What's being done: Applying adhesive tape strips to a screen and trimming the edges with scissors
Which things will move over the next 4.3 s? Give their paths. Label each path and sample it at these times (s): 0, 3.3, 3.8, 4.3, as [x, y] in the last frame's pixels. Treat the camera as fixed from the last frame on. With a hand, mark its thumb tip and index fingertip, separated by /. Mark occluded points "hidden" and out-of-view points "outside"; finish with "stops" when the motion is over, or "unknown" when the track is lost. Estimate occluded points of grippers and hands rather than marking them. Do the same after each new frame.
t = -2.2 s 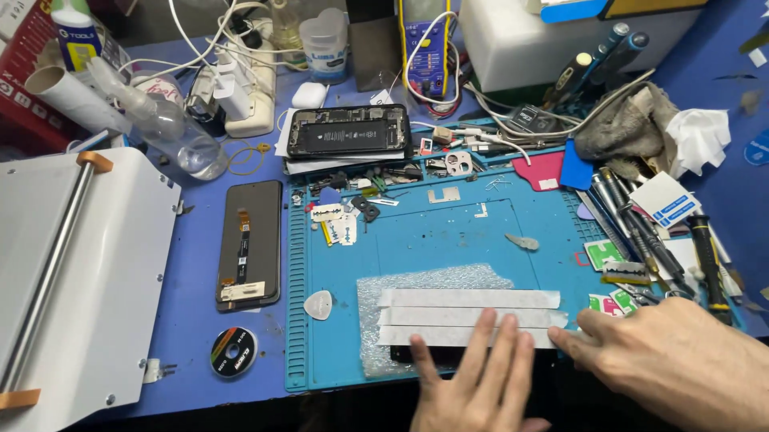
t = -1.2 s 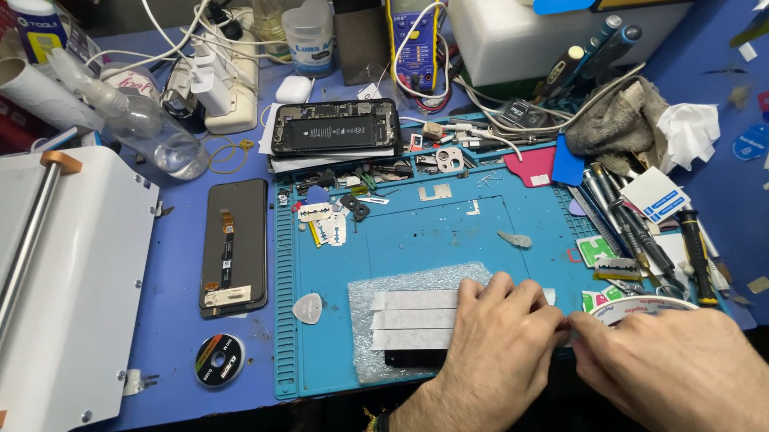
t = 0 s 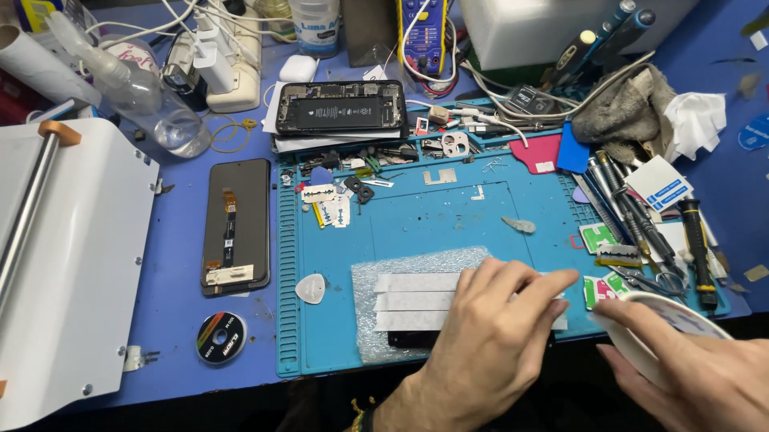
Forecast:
roll of white adhesive tape: [667, 338] hidden hidden [610, 330]
left hand: [555, 308]/[574, 282] [378, 332]/[341, 323] [376, 333]/[348, 319] [376, 314]/[351, 303]

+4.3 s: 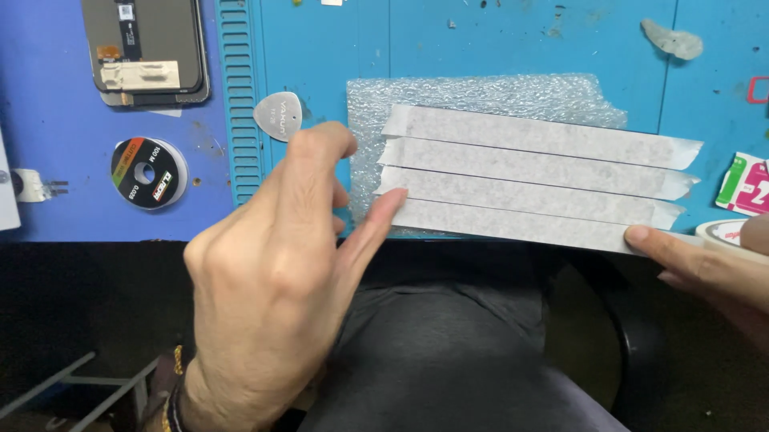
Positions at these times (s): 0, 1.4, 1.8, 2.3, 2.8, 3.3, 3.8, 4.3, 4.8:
roll of white adhesive tape: [735, 240] [748, 276] [768, 277] outside outside outside [732, 392] outside hidden
left hand: [391, 175]/[349, 156] [602, 323]/[564, 206] [654, 236]/[696, 188] [638, 215]/[717, 179] [687, 237]/[668, 231] [673, 241]/[672, 229] [738, 290]/outside [634, 384]/[615, 374] [691, 375]/outside
right hand: [681, 288]/[638, 223] [658, 283]/[678, 194] [670, 259]/[732, 255] [664, 260]/[730, 250] [700, 244]/[734, 274] [666, 283]/[704, 302] [690, 371]/[756, 276] outside outside

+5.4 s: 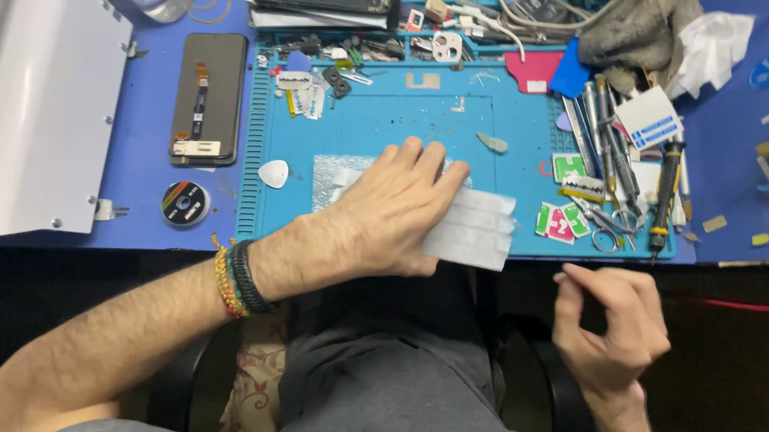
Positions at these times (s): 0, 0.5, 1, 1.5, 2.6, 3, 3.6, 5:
phone screen covered with white tape strips: [423, 220] [423, 214] [327, 126] [321, 179] [380, 231] [364, 228] [369, 228] [392, 229]
translucent foam padding sheet: [384, 198] [384, 198] [393, 218] [390, 203] stops
small metal scissors: [608, 228] [608, 228] [608, 228] [608, 228] [608, 228] [608, 228] [608, 228] [631, 278]
left hand: [433, 262]/[451, 179] [422, 253]/[440, 167] [350, 184]/[327, 61] [336, 145]/[314, 69] [386, 182]/[403, 163] [375, 173]/[401, 159] [363, 137]/[375, 175] [364, 129]/[355, 155]
right hand: [573, 271]/[574, 268] [529, 219]/[527, 203] [402, 259]/[405, 219] [403, 257]/[387, 202] [617, 236]/[603, 207] [623, 240]/[609, 205] [631, 245]/[613, 207] [553, 256]/[590, 244]

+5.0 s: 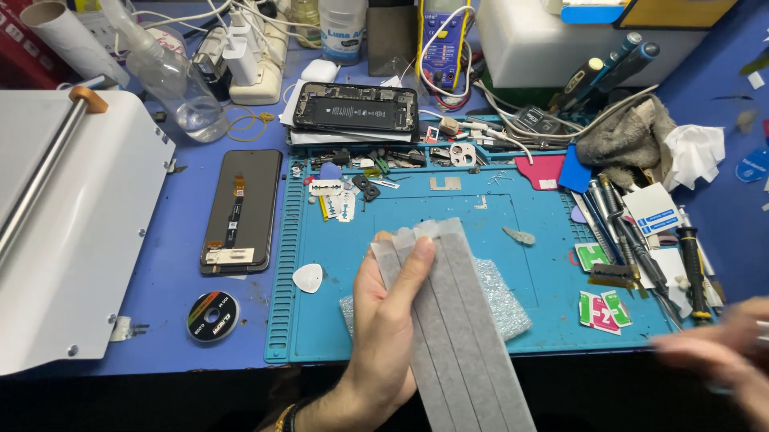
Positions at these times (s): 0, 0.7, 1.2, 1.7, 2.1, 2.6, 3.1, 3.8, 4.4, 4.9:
phone screen covered with white tape strips: [454, 338] [479, 336] [471, 332] [460, 342] [460, 332] [445, 349] [452, 329] [450, 348] [470, 354] [474, 356]
small metal scissors: [725, 382] [567, 291] [567, 302] [557, 311] [557, 306] [531, 311] [554, 300] [584, 337] [556, 327] [551, 324]
left hand: [423, 241]/[413, 265] [441, 239]/[441, 268] [442, 235]/[439, 250] [474, 250]/[437, 270] [467, 255]/[461, 253] [476, 258]/[440, 279] [470, 276]/[467, 290] [469, 305]/[466, 312] [488, 313]/[497, 284] [494, 316]/[501, 297]
right hand: [618, 355]/[654, 340] [509, 307]/[545, 304] [506, 311]/[544, 311] [495, 321]/[531, 322] [496, 315]/[534, 318] [476, 325]/[512, 326] [492, 310]/[530, 311] [550, 383]/[574, 335] [522, 382]/[565, 350] [515, 376]/[561, 336]

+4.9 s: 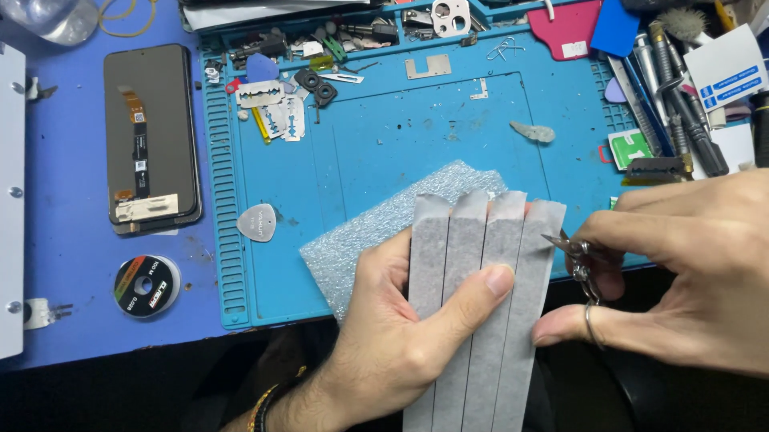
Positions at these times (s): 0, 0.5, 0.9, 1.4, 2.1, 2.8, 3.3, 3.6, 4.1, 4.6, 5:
phone screen covered with white tape strips: [476, 329] [481, 335] [482, 333] [489, 334] [490, 338] [492, 341] [493, 344] [493, 345] [499, 342] [494, 336] [487, 333]
small metal scissors: [579, 262] [588, 267] [591, 267] [588, 266] [604, 268] [617, 266] [622, 268] [623, 265] [616, 260] [616, 257] [633, 264]
left hand: [503, 274]/[511, 239] [508, 281]/[518, 251] [510, 277]/[517, 235] [519, 278]/[527, 224] [520, 284]/[528, 245] [525, 293]/[540, 250] [530, 298]/[538, 270] [530, 297]/[523, 282] [529, 296]/[540, 242] [526, 289]/[511, 287] [523, 290]/[540, 259]
right hand: [529, 334]/[593, 279] [542, 348]/[575, 267] [542, 351]/[610, 283] [535, 346]/[617, 295] [562, 343]/[652, 303] [578, 348]/[647, 291] [584, 350]/[608, 267] [589, 352]/[609, 267] [577, 341]/[555, 222] [585, 337]/[567, 231] [596, 347]/[604, 251]

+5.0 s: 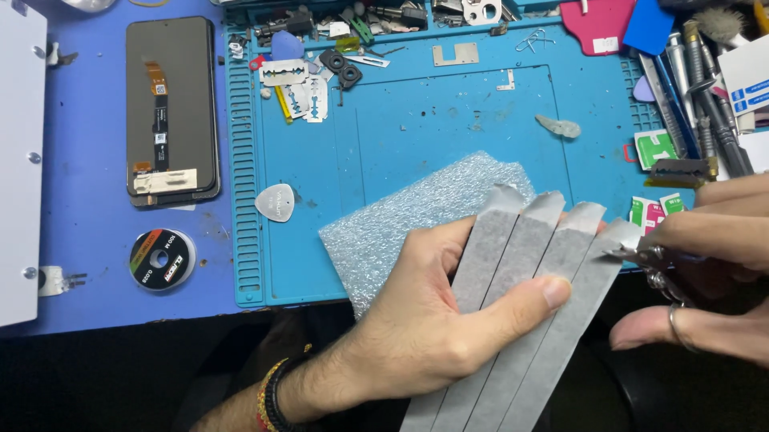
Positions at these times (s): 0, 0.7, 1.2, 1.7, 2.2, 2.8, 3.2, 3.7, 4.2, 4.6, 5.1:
phone screen covered with white tape strips: [517, 324] [514, 329] [511, 331] [508, 324] [514, 335] [498, 317] [490, 283] [497, 285] [487, 292] [495, 305] [500, 307]
small metal scissors: [656, 265] [663, 268] [670, 268] [668, 271] [666, 275] [651, 248] [636, 198] [640, 201] [636, 203] stops
left hand: [559, 283]/[574, 253] [567, 296]/[543, 295] [570, 298]/[546, 294] [563, 287]/[584, 232] [570, 296]/[609, 232] [571, 268]/[599, 201] [558, 213]/[586, 147] [574, 218]/[610, 142] [565, 227]/[605, 149] [572, 240]/[617, 144] [578, 238]/[619, 134]
right hand: [613, 346]/[627, 251] [619, 354]/[668, 267] [649, 343]/[664, 252] unknown

